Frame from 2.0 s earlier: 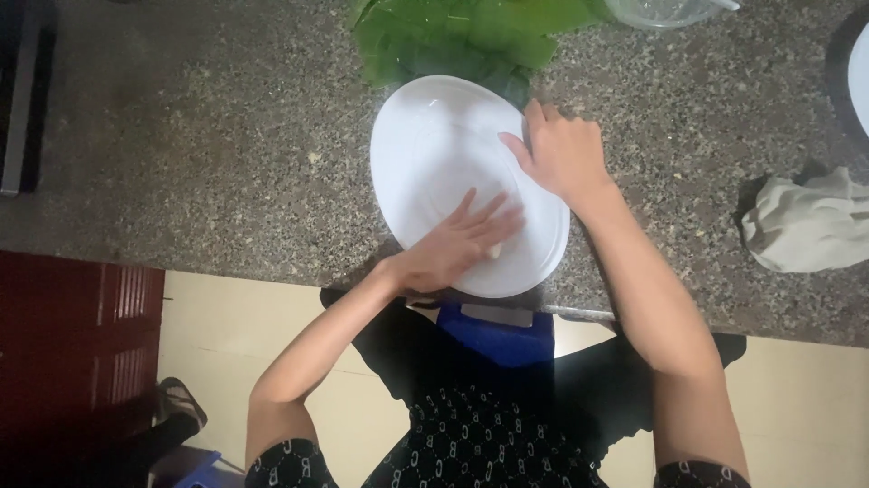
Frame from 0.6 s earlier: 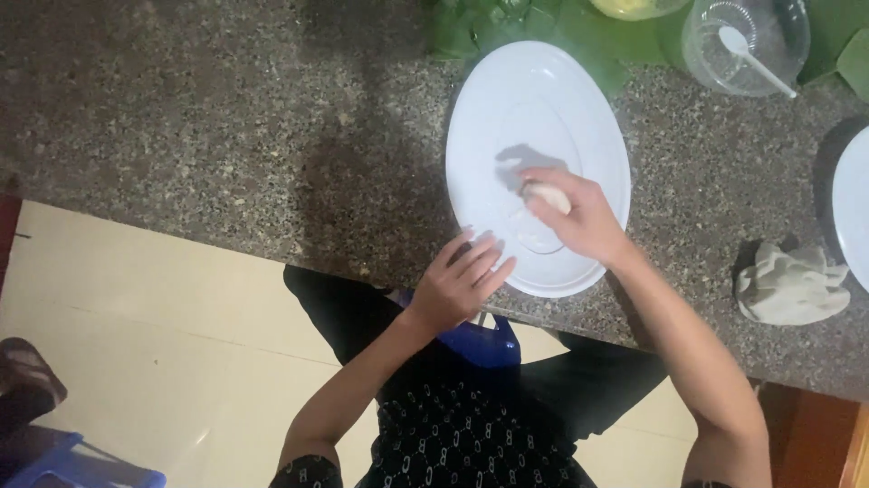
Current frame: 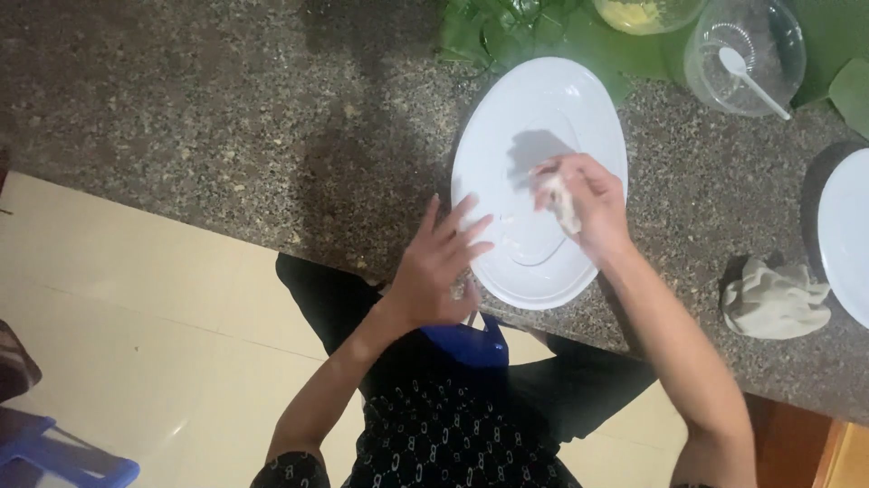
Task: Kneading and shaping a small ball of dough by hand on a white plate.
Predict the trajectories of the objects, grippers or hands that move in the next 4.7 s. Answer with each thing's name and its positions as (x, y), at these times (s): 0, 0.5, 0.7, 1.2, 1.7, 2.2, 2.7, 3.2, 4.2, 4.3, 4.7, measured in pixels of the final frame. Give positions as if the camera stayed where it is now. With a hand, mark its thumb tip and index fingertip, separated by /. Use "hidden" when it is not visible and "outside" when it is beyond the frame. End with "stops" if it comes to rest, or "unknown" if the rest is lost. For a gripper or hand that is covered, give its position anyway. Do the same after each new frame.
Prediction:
small white dough ball: (562, 203) (566, 163) (530, 119) (536, 109) (540, 104) (549, 118) (550, 120) (548, 121) (545, 146) (546, 143) (574, 164)
left hand: (475, 267)/(494, 248) (564, 117)/(570, 120) (516, 63)/(539, 88) (533, 51)/(549, 110) (523, 55)/(560, 108) (538, 64)/(575, 109) (552, 73)/(575, 112) (555, 76)/(573, 114) (548, 95)/(557, 125) (549, 95)/(549, 136) (543, 81)/(622, 117)
right hand: (562, 167)/(543, 161) (693, 179)/(685, 85) (627, 247)/(585, 183) (523, 263)/(495, 221) (575, 255)/(530, 260) (525, 272)/(517, 242) (533, 251)/(528, 240) (524, 261)/(517, 248) (599, 199)/(569, 135) (636, 189)/(592, 133) (541, 204)/(568, 130)

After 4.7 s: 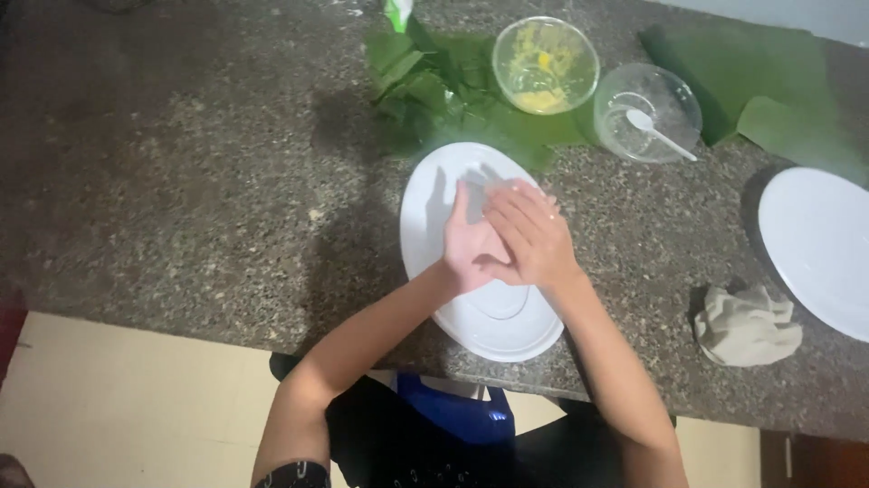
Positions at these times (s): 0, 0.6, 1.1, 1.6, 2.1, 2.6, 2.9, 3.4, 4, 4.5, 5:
small white dough ball: (501, 230) (544, 257) (507, 238) (501, 204) (533, 223) (567, 243) (585, 254) (477, 266) (476, 290) (470, 277) (483, 264)
left hand: (460, 168)/(531, 187) (493, 187)/(545, 192) (521, 200)/(521, 225) (497, 222)/(515, 189) (498, 193)/(487, 220) (439, 165)/(518, 167) (430, 141)/(470, 142) (398, 138)/(432, 136) (385, 136)/(431, 134) (395, 140)/(447, 148) (436, 143)/(457, 156)
right hand: (472, 270)/(485, 205) (581, 204)/(547, 238) (560, 210)/(560, 175) (606, 203)/(500, 198) (548, 200)/(466, 238) (532, 243)/(523, 244) (615, 189)/(592, 239) (523, 242)/(476, 237) (526, 193)/(452, 226) (480, 246)/(502, 268) (484, 249)/(493, 269)

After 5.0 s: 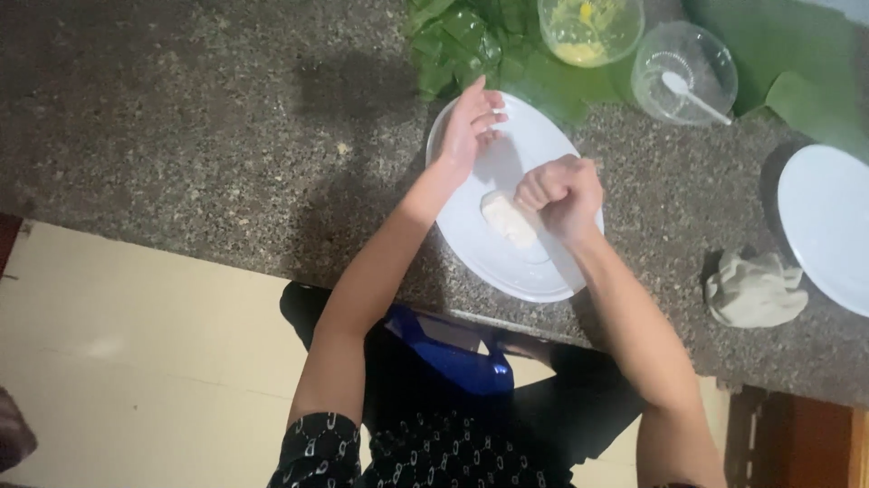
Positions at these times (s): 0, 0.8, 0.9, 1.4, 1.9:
small white dough ball: (508, 218) (508, 218) (508, 218) (363, 157) (320, 144)
white oval plate: (515, 197) (515, 197) (515, 197) (351, 136) (313, 119)
left hand: (482, 85)/(498, 103) (437, 99)/(409, 88) (429, 123)/(398, 119) (252, 114)/(245, 119) (219, 55)/(198, 34)
right hand: (521, 195)/(526, 217) (739, 256)/(707, 292) (720, 287)/(688, 313) (643, 299)/(627, 339) (752, 236)/(779, 239)

